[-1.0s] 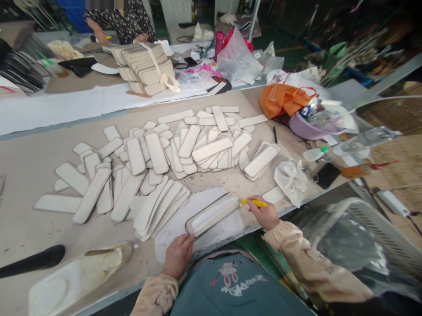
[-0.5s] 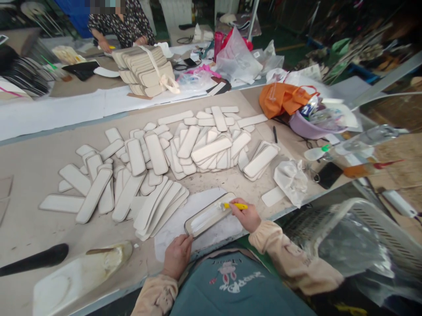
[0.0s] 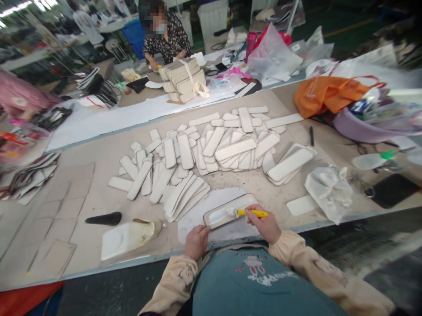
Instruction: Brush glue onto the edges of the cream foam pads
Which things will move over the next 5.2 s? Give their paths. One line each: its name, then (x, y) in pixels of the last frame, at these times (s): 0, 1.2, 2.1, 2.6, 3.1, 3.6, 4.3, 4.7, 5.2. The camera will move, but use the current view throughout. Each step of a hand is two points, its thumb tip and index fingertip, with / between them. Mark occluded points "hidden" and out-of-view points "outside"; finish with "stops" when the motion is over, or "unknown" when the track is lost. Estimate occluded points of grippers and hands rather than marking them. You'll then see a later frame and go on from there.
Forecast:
yellow glue brush: (251, 212) (270, 206) (275, 207) (270, 203) (279, 208) (258, 189) (256, 190) (256, 189) (260, 191)
cream foam pad: hidden hidden (175, 195) (161, 198) (234, 227) (230, 210) stops
left hand: (207, 232)/(210, 229) (209, 230)/(211, 229) (172, 201)/(172, 204) (158, 205)/(162, 205) (213, 226)/(214, 230) (210, 213)/(207, 212) (206, 215)/(202, 209) (207, 220)/(205, 214) (207, 218)/(204, 214)
right hand: (248, 211)/(246, 211) (266, 203)/(262, 204) (268, 209)/(267, 202) (262, 206)/(261, 199) (266, 212)/(276, 209) (251, 197)/(253, 193) (248, 197)/(250, 193) (248, 197)/(250, 193) (252, 199)/(255, 195)

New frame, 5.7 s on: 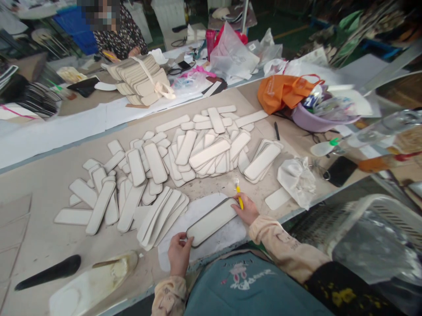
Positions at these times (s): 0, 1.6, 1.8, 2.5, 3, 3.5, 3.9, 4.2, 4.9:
yellow glue brush: (239, 195) (263, 174) (263, 174) (290, 185) (302, 183) (298, 185) (314, 191) (321, 190) (315, 180)
cream foam pad: (213, 222) (229, 211) (230, 210) (194, 193) (199, 191) (216, 196) (215, 201) (222, 202) (237, 208)
dark-edged beige oblong panel: hidden (228, 210) (229, 209) (193, 191) (196, 188) (216, 196) (213, 198) (219, 199) (235, 206)
left hand: (191, 237)/(185, 236) (205, 182)/(200, 165) (209, 180)/(202, 165) (105, 163)/(106, 147) (118, 170)/(119, 153) (135, 183)/(138, 170) (144, 188)/(141, 174) (151, 189)/(143, 175) (155, 215)/(161, 206)
right hand: (234, 205)/(235, 199) (235, 192)/(251, 176) (237, 188)/(252, 173) (273, 204)/(280, 182) (279, 198)/(289, 182) (280, 201)/(288, 179) (289, 206)/(301, 186) (297, 206)/(304, 186) (293, 195)/(301, 175)

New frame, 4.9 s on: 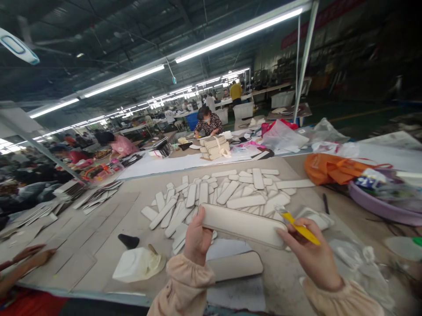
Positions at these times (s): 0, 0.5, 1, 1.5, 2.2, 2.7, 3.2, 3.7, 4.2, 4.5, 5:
yellow glue brush: (301, 229) (283, 220) (265, 208) (250, 184) (240, 174) (269, 235) (227, 261) (231, 262) (249, 267) (221, 268) (272, 273)
cream foam pad: (242, 226) (236, 222) (233, 213) (232, 195) (225, 192) stops
dark-edged beige oblong panel: (242, 226) (235, 221) (232, 210) (230, 192) (225, 191) hidden hidden hidden hidden hidden hidden
left hand: (203, 208)/(206, 206) (203, 208)/(205, 207) (214, 202)/(214, 204) (217, 190)/(217, 193) (216, 197)/(216, 198) (209, 240)/(211, 238) (205, 280)/(212, 275) stops
right hand: (281, 232)/(294, 225) (268, 225)/(281, 219) (256, 210)/(261, 207) (247, 187)/(248, 184) (237, 178)/(238, 177) (265, 234)/(263, 233) (224, 260)/(223, 266) (228, 260)/(227, 265) (244, 265)/(244, 269) (217, 266)/(216, 272) (266, 269)/(266, 274)

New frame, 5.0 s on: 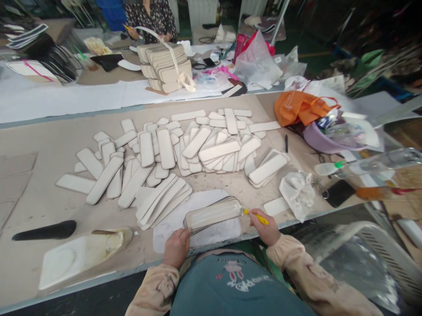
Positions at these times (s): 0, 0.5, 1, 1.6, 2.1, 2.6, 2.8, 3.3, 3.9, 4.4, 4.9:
yellow glue brush: (256, 216) (227, 227) (206, 225) (238, 215) (241, 215) (260, 202) (256, 213) (251, 207) (241, 200) (241, 199) (244, 197)
cream foam pad: hidden hidden hidden (156, 193) (154, 192) (203, 232) (226, 257) (219, 219) (214, 214) stops
left hand: (188, 234)/(191, 231) (188, 236)/(192, 231) (188, 237)/(192, 232) (155, 208)/(153, 203) (146, 201)/(148, 203) (186, 243)/(187, 248) (218, 253)/(213, 259) (197, 224)/(193, 225) (193, 216)/(189, 219) (188, 222)/(186, 214) (189, 223)/(187, 219)
right hand: (251, 214)/(249, 217) (225, 225)/(225, 226) (203, 224)/(201, 227) (234, 219)/(232, 214) (237, 219)/(234, 213) (253, 211)/(255, 204) (250, 218)/(253, 214) (243, 212)/(247, 210) (234, 204)/(237, 203) stops

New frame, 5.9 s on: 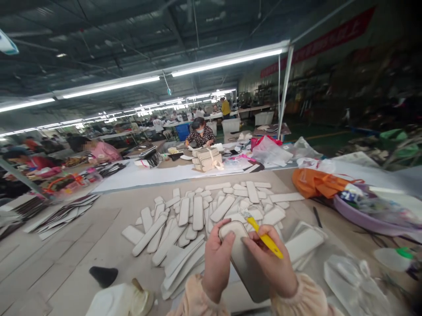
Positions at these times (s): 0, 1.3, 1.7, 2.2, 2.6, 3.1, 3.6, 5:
yellow glue brush: (265, 238) (303, 233) (317, 235) (315, 236) (275, 270) (267, 275) (225, 295) (312, 299)
cream foam pad: (247, 261) (239, 230) (250, 240) (257, 256) (240, 287) (236, 291) (244, 288) (213, 202)
dark-edged beige oblong panel: (247, 261) (238, 230) (250, 240) (258, 256) (240, 287) (236, 292) (243, 291) (213, 203)
left hand: (233, 233)/(228, 221) (200, 222)/(198, 212) (209, 240)/(207, 228) (223, 258)/(224, 252) (216, 289)/(213, 297) (213, 293)/(209, 295) (214, 291)/(208, 296) (196, 198)/(190, 199)
right hand: (248, 241)/(259, 237) (286, 237)/(296, 233) (297, 238)/(307, 233) (298, 239)/(308, 233) (268, 274)/(271, 271) (264, 282)/(264, 279) outside/(223, 306) (301, 306)/(307, 300)

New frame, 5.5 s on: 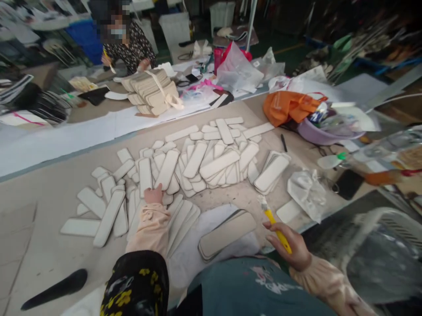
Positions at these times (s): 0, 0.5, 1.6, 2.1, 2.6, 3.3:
yellow glue brush: (277, 228) (236, 248) (240, 247) (234, 242) (232, 252) (223, 251)
left hand: (165, 182)/(158, 181) (206, 265)/(211, 259) stops
right hand: (271, 237)/(271, 232) (235, 251)/(233, 254) (239, 253)/(240, 253) (234, 242)/(232, 247) (229, 255)/(228, 259) (221, 255)/(220, 258)

